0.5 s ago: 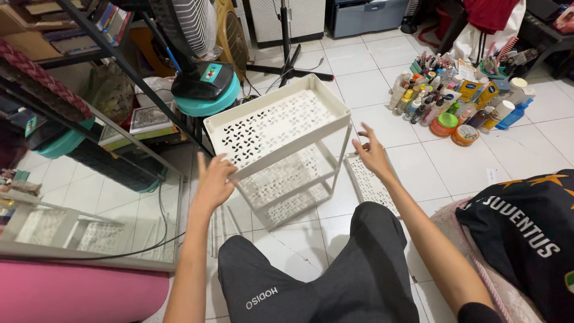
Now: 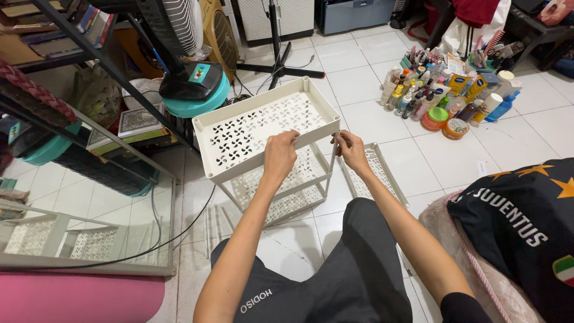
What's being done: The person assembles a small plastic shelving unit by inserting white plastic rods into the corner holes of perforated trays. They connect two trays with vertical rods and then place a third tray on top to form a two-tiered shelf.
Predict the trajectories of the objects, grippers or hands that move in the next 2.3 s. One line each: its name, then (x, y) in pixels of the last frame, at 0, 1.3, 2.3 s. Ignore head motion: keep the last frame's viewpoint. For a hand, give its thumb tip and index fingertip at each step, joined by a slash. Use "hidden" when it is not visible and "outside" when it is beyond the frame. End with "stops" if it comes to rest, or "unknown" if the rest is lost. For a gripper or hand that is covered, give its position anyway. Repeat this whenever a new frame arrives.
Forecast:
left hand: (294, 141)/(298, 135) (207, 146)/(196, 149) (211, 148)/(207, 137)
right hand: (337, 137)/(332, 138) (331, 112)/(338, 105) (255, 120)/(268, 106)

